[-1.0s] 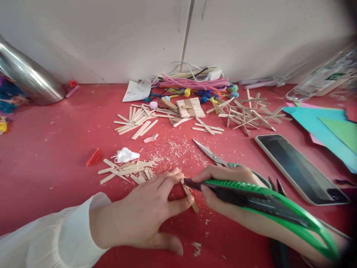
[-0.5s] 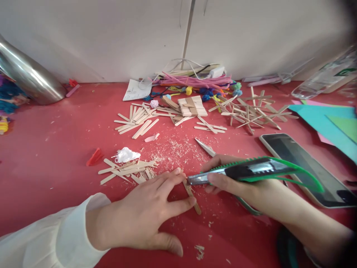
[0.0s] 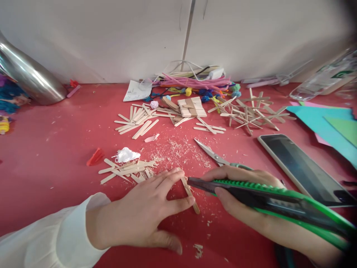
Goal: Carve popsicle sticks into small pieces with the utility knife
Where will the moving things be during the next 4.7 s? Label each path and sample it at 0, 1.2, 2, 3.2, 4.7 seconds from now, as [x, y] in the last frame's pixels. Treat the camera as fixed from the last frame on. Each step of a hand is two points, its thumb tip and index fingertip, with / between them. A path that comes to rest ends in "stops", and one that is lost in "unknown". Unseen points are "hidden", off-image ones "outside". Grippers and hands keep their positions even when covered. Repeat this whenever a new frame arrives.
green and black utility knife: [262, 199] [263, 202] [259, 221] [259, 204] [257, 218]
right hand: [216, 186]/[202, 186] [216, 188]/[205, 186] [210, 196]/[195, 194] [214, 187]/[203, 186] [206, 193]/[195, 193]

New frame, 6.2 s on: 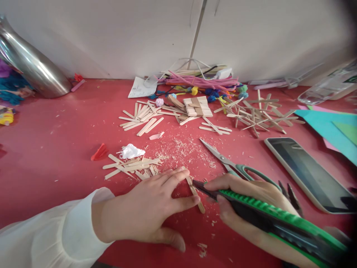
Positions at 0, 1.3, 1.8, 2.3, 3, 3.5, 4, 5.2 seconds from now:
green and black utility knife: [265, 217] [253, 167] [267, 217] [265, 199] [270, 193] [270, 205] [267, 212] [254, 169]
left hand: [192, 264]/[202, 200] [193, 262]/[201, 199] [192, 267]/[203, 200] outside/[203, 204] [192, 265]/[203, 200] stops
right hand: [219, 195]/[205, 194] [215, 171]/[210, 169] [219, 194]/[205, 195] [213, 189]/[207, 189] [218, 183]/[210, 183] [214, 187]/[205, 187] [215, 192]/[205, 190] [216, 172]/[209, 172]

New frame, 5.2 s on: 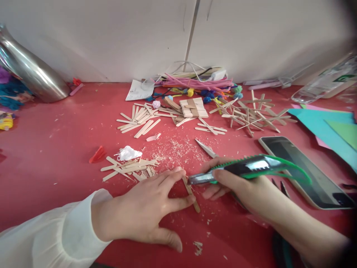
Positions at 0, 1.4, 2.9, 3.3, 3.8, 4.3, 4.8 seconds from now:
green and black utility knife: [245, 168] [245, 176] [260, 212] [260, 213] [260, 218] [254, 199] [256, 191]
right hand: [210, 172]/[203, 172] [208, 177]/[201, 180] [207, 192]/[198, 193] [209, 193]/[199, 193] [207, 194]/[196, 196] [205, 189]/[195, 194] [206, 184]/[198, 185]

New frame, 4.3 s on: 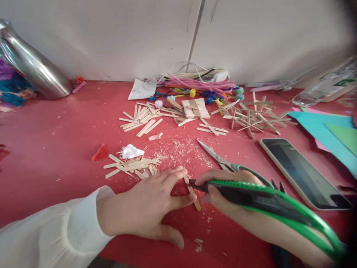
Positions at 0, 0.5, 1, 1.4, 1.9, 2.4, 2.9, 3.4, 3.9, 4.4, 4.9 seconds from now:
green and black utility knife: [255, 197] [257, 190] [248, 172] [250, 175] [256, 170] [265, 168] [295, 180] [290, 192] [278, 187] [269, 192] [243, 168]
wooden popsicle stick: [192, 193] [193, 193] [193, 193] [193, 192] [190, 185] [201, 175] [197, 153] [199, 153] [193, 148] [191, 149] [178, 138]
left hand: [187, 254]/[199, 199] [189, 254]/[197, 198] [189, 250]/[197, 198] [192, 236]/[195, 194] [197, 178]/[177, 170] [195, 175]/[190, 179] [200, 163]/[198, 159] [201, 165]/[196, 165] [196, 158]/[191, 163] [192, 152]/[189, 159] [182, 138]/[177, 151]
right hand: [207, 188]/[197, 193] [208, 183]/[200, 184] [211, 174]/[202, 175] [210, 174]/[202, 174] [219, 164]/[209, 163] [226, 160]/[217, 159] [239, 160]/[228, 157] [237, 168]/[226, 162] [223, 175]/[217, 161] [224, 178]/[214, 160] [227, 187]/[223, 146]

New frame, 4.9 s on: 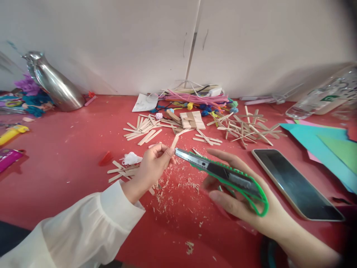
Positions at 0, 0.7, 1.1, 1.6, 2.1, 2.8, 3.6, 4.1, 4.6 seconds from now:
green and black utility knife: [223, 173] [220, 180] [217, 186] stops
wooden popsicle stick: [172, 147] [182, 153] [182, 152] [182, 152] [181, 151] [183, 155] [183, 155] [182, 151] [183, 150]
left hand: [176, 147]/[172, 159] [181, 161]/[181, 165] [180, 159]/[180, 164] [181, 160]/[179, 164] [182, 158]/[181, 163] [180, 162]/[180, 166] [181, 161]/[182, 165] [181, 158]/[182, 161] [180, 158]/[181, 162]
right hand: [210, 190]/[209, 155] [213, 183]/[205, 163] [213, 185]/[204, 165] [204, 186]/[199, 168] [211, 184]/[204, 164] [209, 185]/[200, 169] [214, 186]/[203, 166] [203, 184]/[199, 167] [203, 187]/[198, 168]

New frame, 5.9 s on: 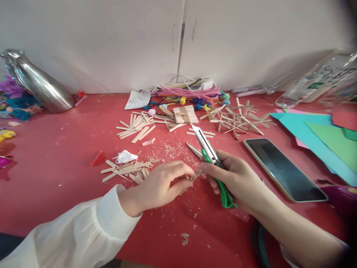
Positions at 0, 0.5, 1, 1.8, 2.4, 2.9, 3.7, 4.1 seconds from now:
left hand: [192, 182]/[194, 182] [189, 179]/[189, 186] [191, 178]/[186, 184] [192, 183]/[191, 186] [187, 179]/[185, 185] [188, 176]/[186, 183] [190, 177]/[185, 184] [183, 172]/[183, 180]

